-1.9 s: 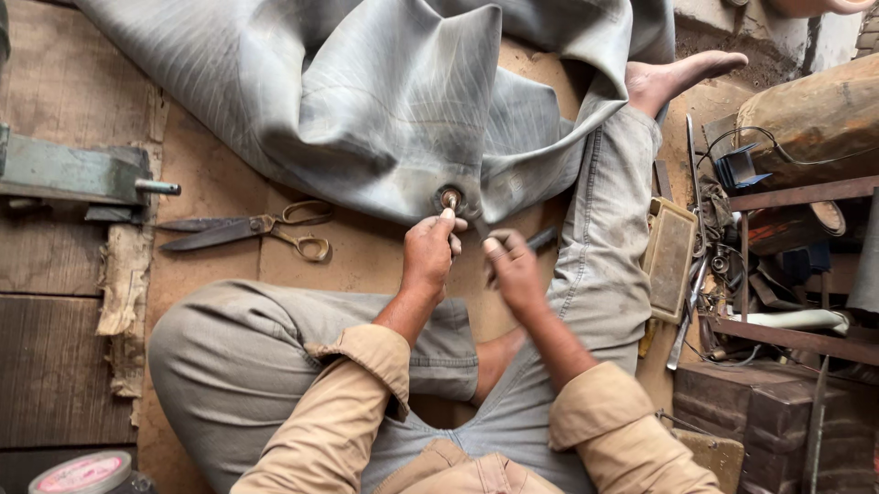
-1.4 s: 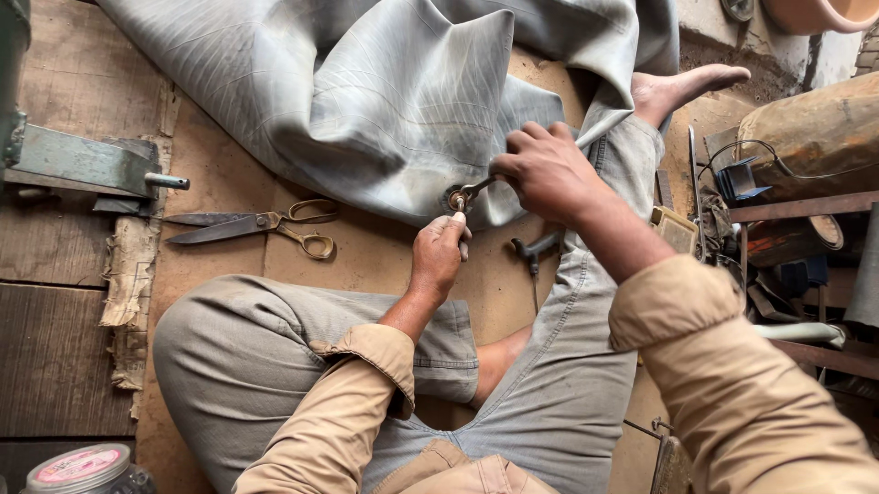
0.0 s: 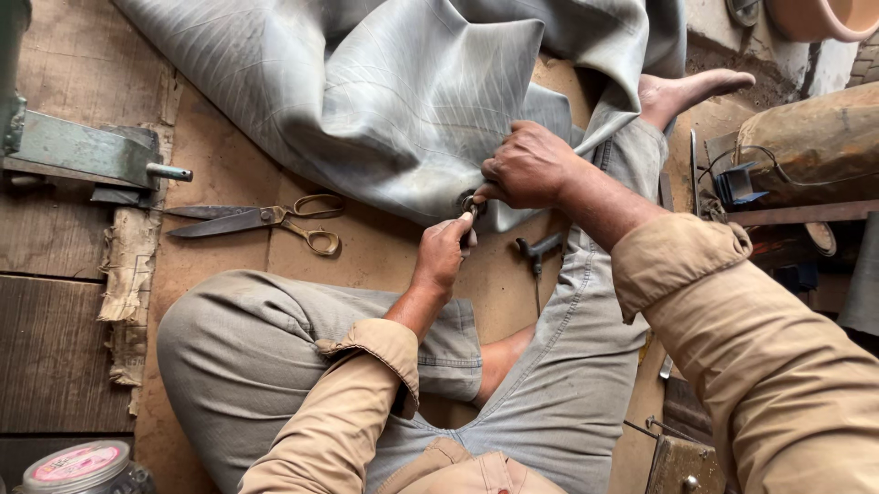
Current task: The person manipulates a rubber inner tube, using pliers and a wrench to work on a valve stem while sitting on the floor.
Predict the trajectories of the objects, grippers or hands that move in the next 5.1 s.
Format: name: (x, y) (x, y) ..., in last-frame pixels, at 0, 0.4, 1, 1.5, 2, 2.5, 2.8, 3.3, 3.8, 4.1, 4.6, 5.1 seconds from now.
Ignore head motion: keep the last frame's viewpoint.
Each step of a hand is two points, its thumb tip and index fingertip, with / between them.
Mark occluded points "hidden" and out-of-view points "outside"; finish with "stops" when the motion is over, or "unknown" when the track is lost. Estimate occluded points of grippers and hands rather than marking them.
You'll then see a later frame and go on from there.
gray rubber inner tube: (419, 96) (421, 95) (430, 90) (423, 94) (416, 84) (418, 89) (412, 86) (422, 91) (426, 95) (409, 97) (442, 87) (462, 58)
open-ended steel wrench: (481, 196) (485, 202) (500, 196) (515, 190) (491, 194) (467, 197) (467, 197) (467, 198) (473, 198) (483, 175) (505, 127) (488, 260)
brass-handled scissors: (268, 215) (268, 215) (268, 215) (268, 215) (268, 215) (268, 215) (268, 215) (268, 215) (268, 215) (268, 215) (268, 215) (223, 227)
left hand: (468, 214)/(472, 242) (466, 213)/(471, 239) (466, 214)/(475, 239) (470, 215)/(482, 238) (467, 219)/(475, 237) (471, 210)/(477, 237) (469, 209)/(474, 237) (478, 215)/(475, 236) (484, 219)/(475, 241) (476, 220)/(475, 235) (459, 185)/(453, 196) (253, 192)/(209, 190)
right hand: (477, 200)/(509, 182) (482, 200)/(510, 208) (486, 220)/(488, 243) (528, 193)/(526, 188) (460, 198)/(464, 181) (470, 193)/(480, 165) (465, 190)/(470, 160) (473, 199)/(493, 175) (474, 205)/(498, 178) (467, 189)/(485, 177) (503, 140)/(528, 131) (482, 271)/(481, 277)

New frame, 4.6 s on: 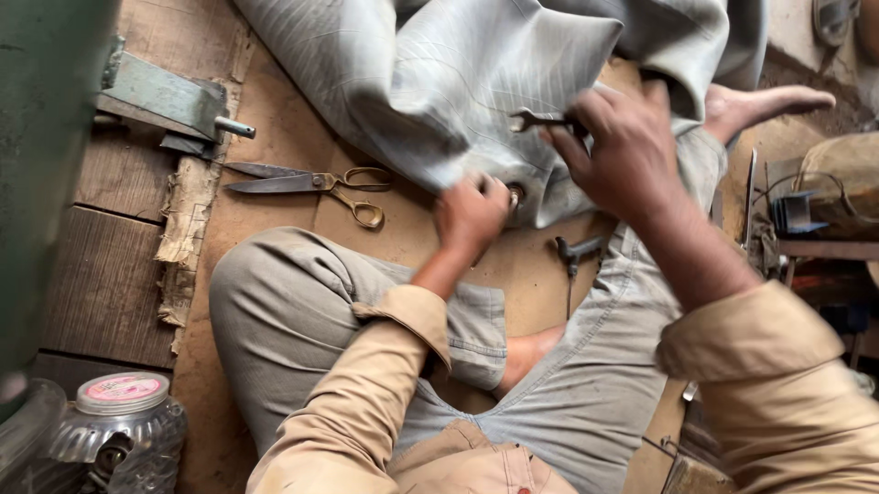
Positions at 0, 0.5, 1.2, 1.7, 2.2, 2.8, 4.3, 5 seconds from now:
gray rubber inner tube: (488, 82) (511, 54) stops
open-ended steel wrench: (552, 122) (647, 299) (717, 318) (868, 308) hidden hidden outside outside
brass-handled scissors: (319, 181) (262, 198) (301, 168) (441, 170) (752, 312) (725, 354) (712, 364) (712, 364)
left hand: (496, 179)/(489, 190) (296, 169)/(257, 163) (319, 166)/(286, 159) (460, 160)/(434, 147) (695, 311)/(701, 278) (470, 227)/(459, 215) (479, 241)/(464, 232) (747, 407)/(706, 374)
right hand: (548, 135)/(575, 128) (509, 267)/(507, 274) (530, 262)/(527, 271) (569, 261)/(545, 273) (745, 296)/(732, 297) (733, 311)/(735, 315) (603, 295)/(586, 300) outside

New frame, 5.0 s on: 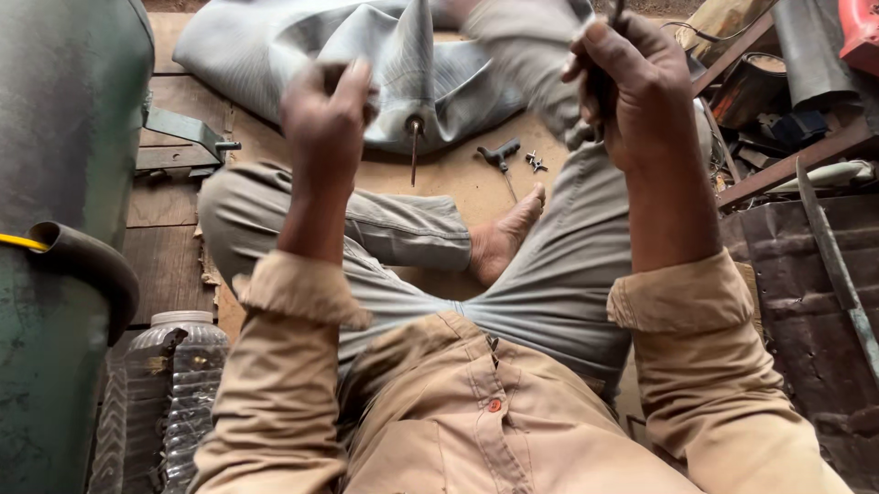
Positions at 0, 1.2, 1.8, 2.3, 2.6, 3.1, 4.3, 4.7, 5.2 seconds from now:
gray rubber inner tube: (364, 62) (385, 97) (424, 50) (409, 44) (418, 96) (418, 129) (406, 125) (408, 135) (410, 149)
open-ended steel wrench: (604, 69) (483, 106) (543, 79) (543, 79) hidden hidden hidden hidden hidden
left hand: (362, 58)/(366, 67) (326, 108)/(294, 140) (307, 88)/(325, 87) (320, 18)/(309, 41) (330, 46)/(303, 69) (320, 68)/(291, 42) (339, 129)/(323, 99) (374, 95)/(367, 92) (400, 97)/(389, 65)
right hand: (601, 23)/(587, 44) (535, 171)/(539, 169) (534, 126)/(530, 148) (568, 42)/(575, 52) (532, 79)/(554, 91) (512, 106)/(530, 105) (479, 126)/(467, 112) (468, 143)/(458, 143) (448, 125)/(458, 115)

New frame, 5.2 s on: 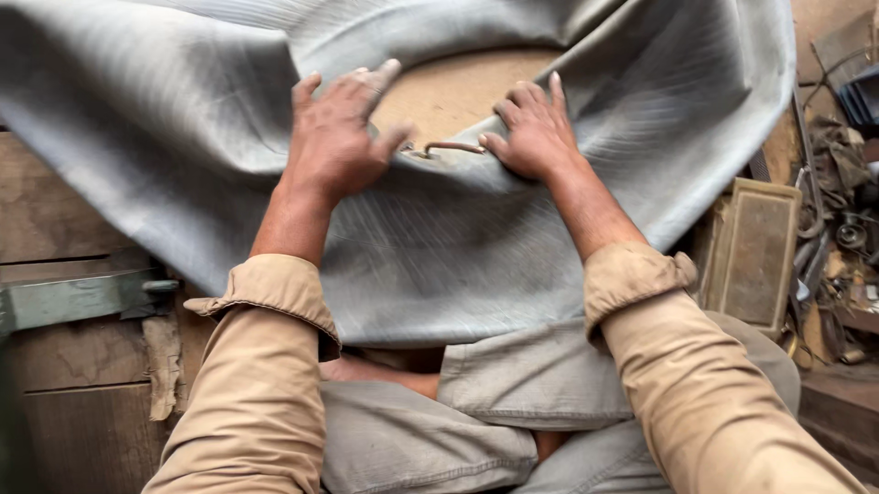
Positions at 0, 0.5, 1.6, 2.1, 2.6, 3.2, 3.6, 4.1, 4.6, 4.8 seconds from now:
gray rubber inner tube: (426, 185) (424, 191) (422, 175) (414, 183) (409, 178) (427, 177) (423, 174) (417, 178) (409, 185) (401, 190)
left hand: (413, 141)/(389, 73) (402, 200)/(369, 128) (390, 177)/(343, 119) (389, 178)/(348, 109) (381, 149)/(340, 98) (408, 176)/(382, 137) (374, 168)/(380, 119) (376, 166)/(379, 120) stops
right hand: (487, 142)/(503, 113) (514, 124)/(537, 125) (471, 196)/(488, 156) (470, 216)/(478, 184) (404, 338)/(420, 304) (406, 341)/(419, 308) (461, 183)/(476, 179) (426, 151)/(422, 163) (420, 137)/(429, 129) (416, 134)/(418, 129)

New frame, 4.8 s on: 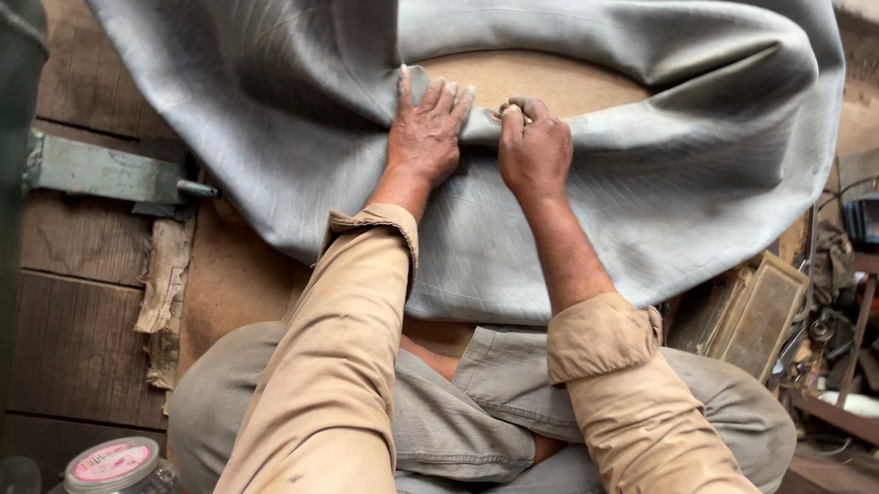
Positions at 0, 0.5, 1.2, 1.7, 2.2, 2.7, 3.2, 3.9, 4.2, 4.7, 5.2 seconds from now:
gray rubber inner tube: (481, 158) (472, 164) (517, 159) (547, 145) (635, 86) (579, 71) outside (537, 72) (499, 82) (521, 164) (509, 145)
left hand: (449, 121)/(468, 84) (466, 141)/(476, 112) (480, 111)/(494, 75) (538, 99)/(525, 110) (620, 227)/(576, 261) (477, 224)/(453, 238) outside (415, 226)/(396, 209) (494, 266)/(458, 252) (486, 233)/(490, 216) (521, 242)/(527, 225)
right hand: (514, 107)/(512, 103) (496, 133)/(496, 119) (528, 257)/(540, 248) (464, 295)/(477, 272) (464, 156)/(474, 136) (563, 256)/(562, 235) (693, 125)/(795, 12) (632, 207)/(649, 147) (643, 176)/(652, 133) (680, 276)/(687, 279) (670, 270)/(670, 270)

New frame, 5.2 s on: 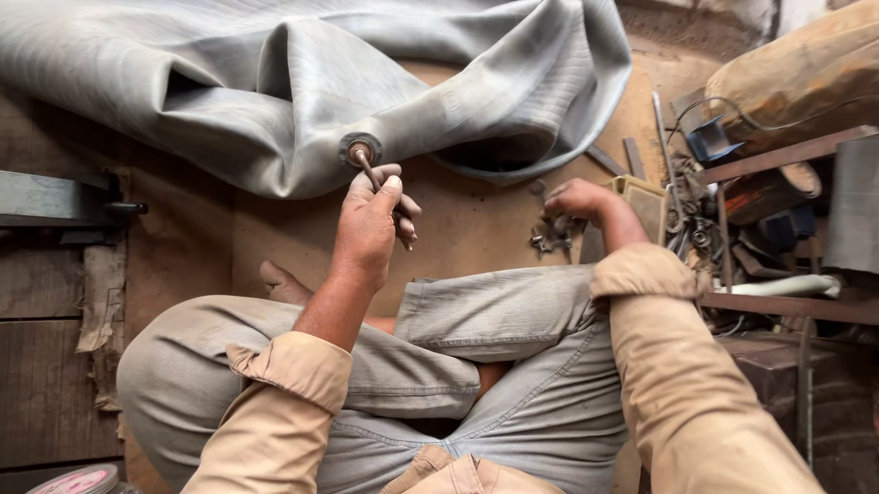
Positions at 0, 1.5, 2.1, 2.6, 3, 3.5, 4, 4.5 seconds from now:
gray rubber inner tube: (350, 89) (319, 52) (312, 53) (299, 55) (300, 55) (304, 53) (296, 56) (295, 58)
open-ended steel wrench: (545, 209) (416, 126) (381, 134) (378, 195) (399, 171) (389, 148) (311, 59) (364, 126)
left hand: (394, 182)/(398, 172) (364, 160)/(403, 191) (365, 160)/(403, 188) (365, 159)/(401, 188) (366, 160)/(404, 185) stops
right hand: (543, 212)/(544, 213) (466, 103)/(455, 106) (411, 128)/(414, 125) (389, 155)/(402, 172) (430, 143)/(421, 156) (429, 134)/(410, 130) (388, 34)/(366, 45) (418, 114)/(419, 105)

